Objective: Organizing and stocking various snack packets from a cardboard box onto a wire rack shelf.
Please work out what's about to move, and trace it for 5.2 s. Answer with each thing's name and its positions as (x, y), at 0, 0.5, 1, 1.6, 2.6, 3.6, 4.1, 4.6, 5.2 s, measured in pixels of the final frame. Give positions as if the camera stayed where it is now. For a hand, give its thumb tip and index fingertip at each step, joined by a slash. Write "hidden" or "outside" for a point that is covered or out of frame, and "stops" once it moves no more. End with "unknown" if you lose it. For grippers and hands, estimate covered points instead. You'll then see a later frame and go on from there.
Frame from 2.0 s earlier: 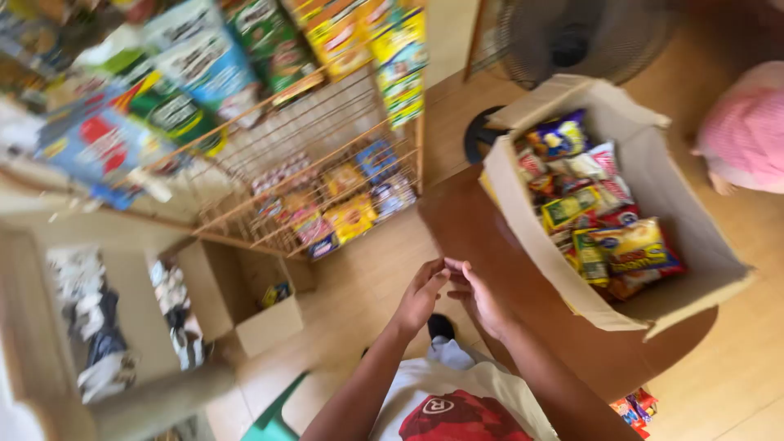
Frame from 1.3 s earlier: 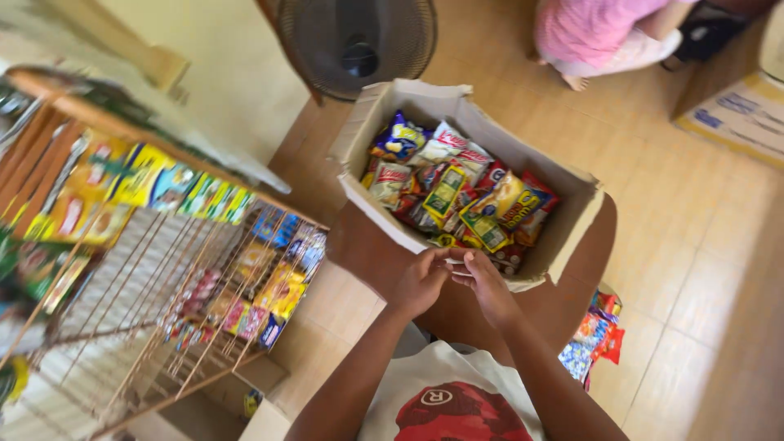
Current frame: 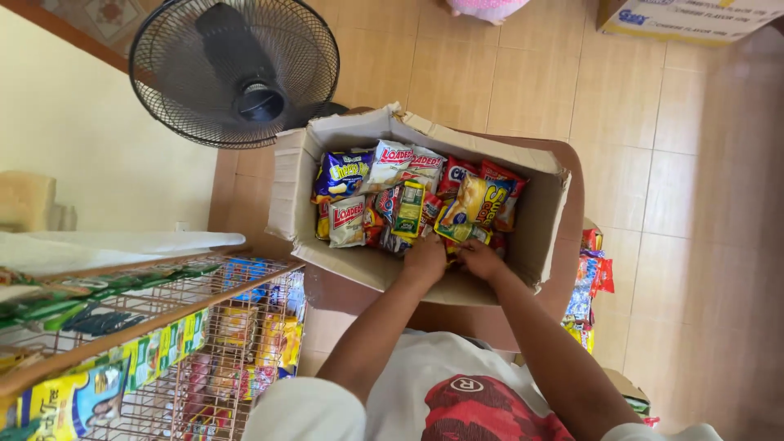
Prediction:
red Datu Puti pouch: hidden (442, 254) (399, 320) (351, 421) outside outside outside outside outside
left hand: (439, 253)/(436, 244) (462, 298)/(443, 298) (427, 353)/(412, 335) outside outside outside outside outside outside
right hand: (457, 250)/(456, 248) (450, 228)/(420, 245) (394, 286)/(373, 292) (324, 384)/(315, 404) outside outside outside outside outside

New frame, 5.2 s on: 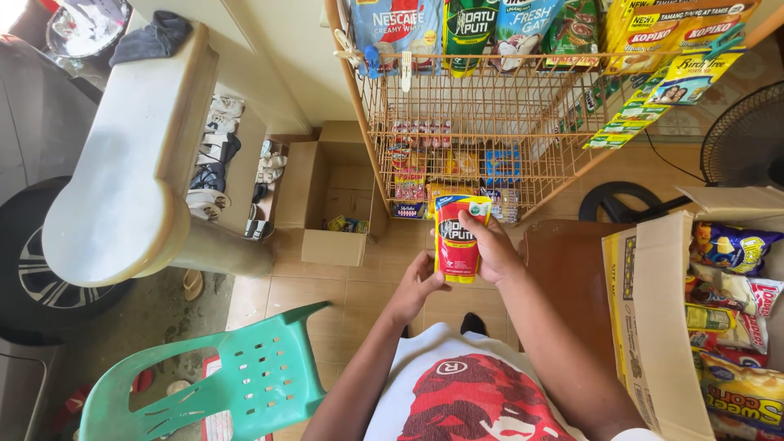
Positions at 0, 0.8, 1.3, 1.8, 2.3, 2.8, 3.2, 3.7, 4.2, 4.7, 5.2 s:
red Datu Puti pouch: (459, 238) (439, 260) (429, 263) (437, 248) (432, 245) (429, 241) (423, 238) (429, 240) (430, 235) (425, 263) (423, 258)
left hand: (443, 273)/(447, 261) (417, 253)/(420, 242) (403, 241)/(415, 253) (409, 220)/(418, 235) (424, 221)/(431, 217) (415, 210)/(426, 224) (407, 206)/(419, 214) (425, 206)/(433, 203) (420, 197)/(429, 195) (413, 229)/(420, 227) (406, 220)/(412, 220)
right hand: (463, 213)/(449, 210) (449, 220)/(423, 230) (442, 225)/(415, 236) (424, 277)/(418, 255) (424, 284)/(416, 256) (424, 283)/(414, 260) (420, 283)/(411, 258) (421, 283)/(413, 258) (423, 283)/(417, 256) (425, 299)/(420, 282) (435, 302)/(421, 275)

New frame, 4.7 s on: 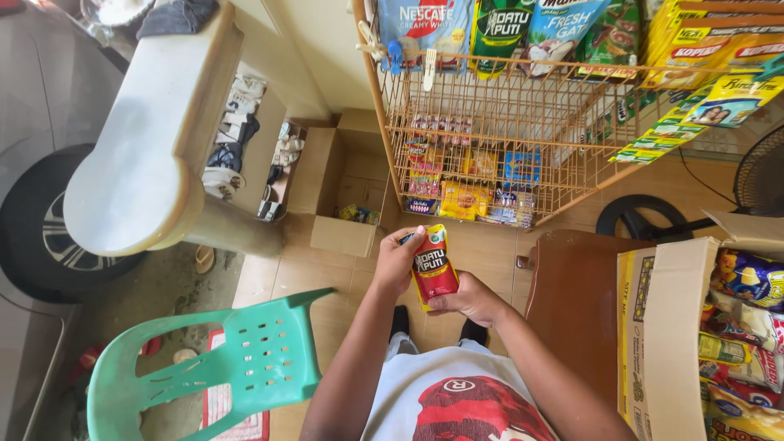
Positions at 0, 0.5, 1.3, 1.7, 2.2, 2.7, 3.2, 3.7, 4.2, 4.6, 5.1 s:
red Datu Puti pouch: (432, 265) (431, 259) (420, 251) (429, 249) (426, 246) (430, 245) (417, 240) (434, 268) (436, 254) (442, 253) (444, 251)
left hand: (423, 229)/(430, 228) (417, 220)/(422, 220) (392, 219)/(400, 221) (428, 257)/(417, 243) (421, 259)/(423, 250) (429, 258)/(431, 251) (420, 256)/(421, 250) (438, 269)/(418, 266) (425, 258)/(423, 249) (409, 246)/(446, 259) (448, 261)/(440, 229)
right hand: (430, 301)/(426, 284) (440, 305)/(428, 276) (448, 267)/(430, 260) (443, 255)/(429, 252) (440, 255)/(437, 255) (453, 246)/(450, 234) (440, 255)/(431, 240) (445, 261)/(440, 256) (452, 257)/(443, 247) (457, 261)/(449, 243) (451, 272)/(448, 249)

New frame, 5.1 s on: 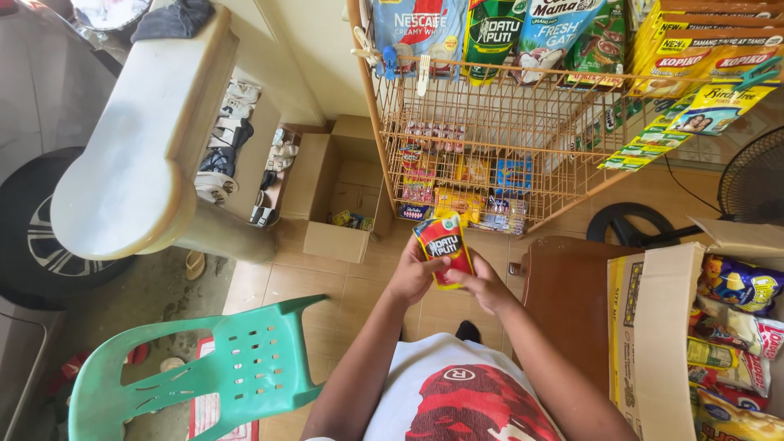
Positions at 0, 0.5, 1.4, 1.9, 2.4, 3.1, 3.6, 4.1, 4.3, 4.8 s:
red Datu Puti pouch: (445, 250) (442, 268) (428, 287) (418, 263) (427, 236) (449, 175) (427, 165) (426, 163) stops
left hand: (449, 260)/(440, 229) (426, 249)/(434, 249) (388, 244)/(403, 248) (397, 243)/(401, 245) (406, 224)/(410, 219) (404, 224)/(408, 211) (413, 223)/(411, 209) stops
right hand: (452, 272)/(448, 249) (447, 298)/(443, 273) (408, 267)/(407, 264) (410, 235)/(408, 235) (418, 227)/(419, 220) (427, 199)/(430, 190) (416, 188)/(420, 182) stops

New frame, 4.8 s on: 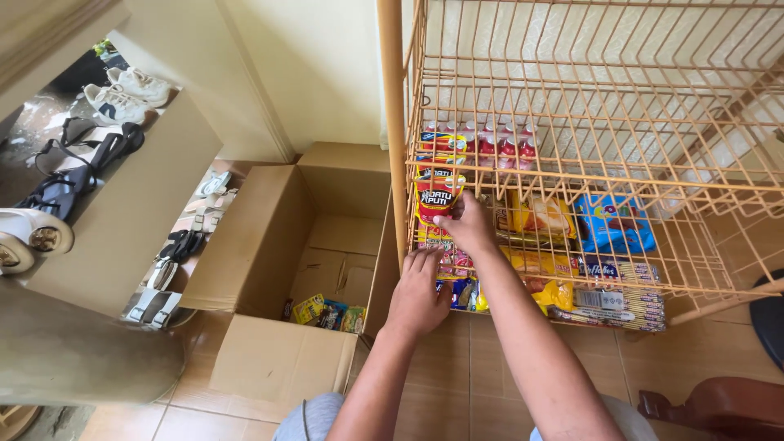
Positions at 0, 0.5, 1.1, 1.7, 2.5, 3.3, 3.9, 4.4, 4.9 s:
red Datu Puti pouch: (437, 200) (436, 197) (436, 171) stops
left hand: (445, 287)/(439, 248) (447, 287)/(443, 251) (447, 287)/(443, 251) (439, 285)/(446, 282) (456, 282)/(459, 275) (562, 246)/(543, 240) unknown
right hand: (435, 219)/(445, 200) (434, 221)/(454, 202) (459, 227)/(466, 218) (480, 278)/(464, 278) (482, 276)/(466, 272) (592, 246)/(544, 242) unknown

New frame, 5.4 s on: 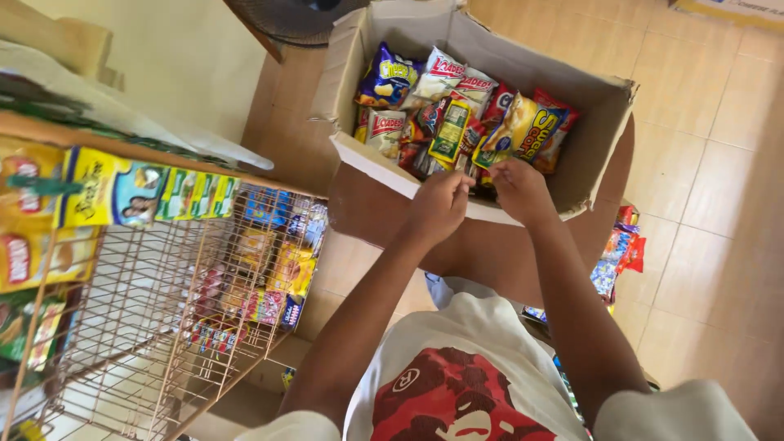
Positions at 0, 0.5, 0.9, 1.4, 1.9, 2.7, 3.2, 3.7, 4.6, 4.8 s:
red Datu Puti pouch: hidden hidden (494, 187) (463, 211) (346, 290) outside outside outside outside outside
left hand: (465, 185)/(470, 181) (450, 188)/(450, 180) (448, 194)/(451, 189) (431, 179)/(432, 180) (318, 271)/(329, 268) outside outside outside outside/(239, 433) outside/(240, 433)
right hand: (496, 169)/(496, 168) (484, 194)/(500, 200) (491, 184)/(497, 194) (497, 214)/(483, 215) (357, 321)/(343, 297) outside outside outside outside outside

